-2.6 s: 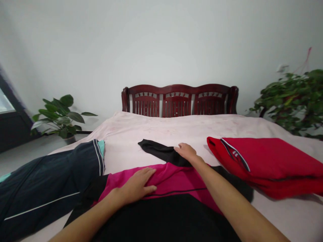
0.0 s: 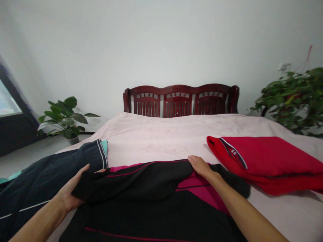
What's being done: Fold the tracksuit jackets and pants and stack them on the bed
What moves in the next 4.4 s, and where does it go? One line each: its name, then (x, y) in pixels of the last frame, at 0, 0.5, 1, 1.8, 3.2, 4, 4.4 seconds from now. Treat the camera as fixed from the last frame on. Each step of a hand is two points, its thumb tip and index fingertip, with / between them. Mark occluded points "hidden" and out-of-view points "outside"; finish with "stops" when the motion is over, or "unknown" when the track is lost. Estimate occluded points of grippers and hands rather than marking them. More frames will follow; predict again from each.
magenta and black tracksuit jacket: (159, 202) (158, 204) (160, 203) (155, 200) (156, 212) (154, 208) (154, 202)
left hand: (93, 164)/(107, 169) (93, 175)/(91, 170) (96, 173)/(95, 171) (169, 194)/(175, 192) (142, 216)/(147, 212) (172, 190)/(175, 189) (173, 194)/(176, 194)
right hand: (190, 158)/(186, 160) (195, 174)/(186, 171) (202, 171)/(193, 171) (193, 155)/(194, 158) (196, 223)/(184, 219) (194, 192)/(191, 199) (194, 158)/(190, 151)

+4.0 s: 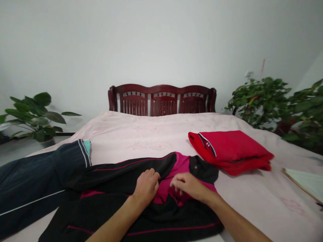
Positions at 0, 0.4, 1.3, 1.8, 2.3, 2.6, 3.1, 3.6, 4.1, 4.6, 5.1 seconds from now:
magenta and black tracksuit jacket: (139, 198) (139, 194) (137, 199) (141, 195) (141, 195) (143, 196) (143, 197) (144, 198) (145, 196) stops
left hand: (156, 181)/(159, 180) (156, 184)/(159, 184) (147, 193)/(154, 193) (149, 189)/(154, 183) (141, 180)/(142, 173) (122, 180)/(129, 170) (157, 201)/(160, 189) (134, 196)/(141, 187) (124, 189)/(122, 192) (107, 176)/(108, 167) (105, 181)/(108, 169)
right hand: (173, 179)/(171, 186) (176, 152)/(173, 146) (179, 155)/(178, 156) (182, 152)/(179, 148) (183, 162)/(180, 161) (179, 154)/(181, 159) (181, 155)/(182, 155) (166, 191)/(165, 194) (168, 188)/(162, 180) (161, 188)/(157, 176) (169, 162)/(175, 155)

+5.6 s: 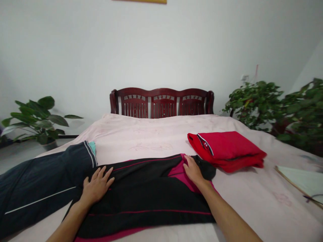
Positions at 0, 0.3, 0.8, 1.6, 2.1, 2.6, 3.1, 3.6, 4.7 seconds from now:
left hand: (111, 178)/(112, 168) (111, 177)/(112, 169) (178, 164)/(177, 158) (178, 151)/(177, 148) (176, 160)/(176, 155) (172, 152)/(175, 151) (179, 165)/(181, 158) (168, 174)/(170, 165) (90, 191)/(97, 184)
right hand: (184, 163)/(182, 156) (190, 171)/(185, 168) (189, 171)/(186, 169) (187, 163)/(184, 160) (186, 157)/(183, 153) (183, 160)/(180, 158) (186, 152)/(185, 151) (182, 152)/(183, 151) (167, 168)/(168, 162)

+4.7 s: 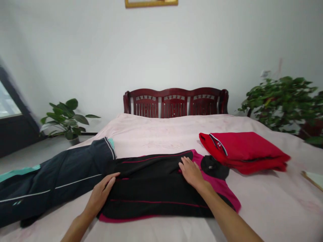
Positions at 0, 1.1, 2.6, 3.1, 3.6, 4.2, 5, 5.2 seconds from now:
magenta and black tracksuit jacket: (163, 186) (165, 186) (188, 180) (191, 184) (190, 184) (188, 183) (192, 183) (192, 182)
left hand: (114, 178)/(118, 173) (113, 181)/(113, 184) (167, 185)/(169, 171) (186, 214)/(186, 190) (179, 213)/(185, 201) (181, 212)/(187, 202) outside/(195, 240) (174, 223)/(183, 221)
right hand: (179, 164)/(180, 159) (167, 185)/(165, 174) (179, 155)/(175, 156) (190, 161)/(189, 151) (185, 163)/(182, 164) (179, 151)/(179, 152) (174, 157)/(176, 152) (173, 161)/(175, 151)

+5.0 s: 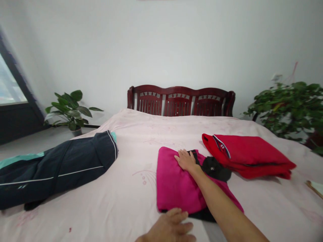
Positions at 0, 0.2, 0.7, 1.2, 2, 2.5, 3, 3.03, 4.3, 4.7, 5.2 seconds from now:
magenta and black tracksuit jacket: (192, 183) (192, 182) (192, 181) (192, 182) (150, 190) (189, 186) (196, 193) (197, 193) (200, 178) (176, 193) (177, 194)
left hand: outside/(192, 239) (174, 221)/(183, 219) (157, 186)/(159, 179) (161, 179)/(163, 181) (136, 170)/(136, 162) (212, 206)/(211, 183) outside/(212, 206) outside/(212, 207) (182, 150)/(181, 147) (155, 171)/(161, 172) (151, 182)/(157, 175)
right hand: (176, 155)/(178, 151) (175, 159)/(177, 150) (178, 169)/(180, 161) (179, 168)/(180, 162) (147, 172)/(149, 165) (188, 185)/(202, 176) (223, 175)/(218, 172) (223, 175)/(218, 171) (219, 176)/(220, 164) (210, 219)/(188, 204) (191, 161)/(182, 150)

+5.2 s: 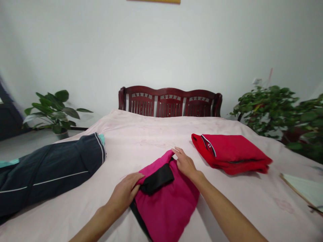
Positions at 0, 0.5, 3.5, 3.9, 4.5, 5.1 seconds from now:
magenta and black tracksuit jacket: (164, 195) (165, 198) (240, 142) (237, 145) (235, 147) (235, 147)
left hand: (138, 185)/(145, 177) (138, 207)/(152, 193) (136, 172)/(137, 171) (136, 173)/(138, 172) (137, 173)/(141, 171) (121, 193)/(123, 179)
right hand: (179, 161)/(171, 150) (185, 170)/(177, 168) (240, 143)/(238, 139) (253, 154)/(261, 148) (224, 148)/(221, 144) (186, 182)/(185, 174)

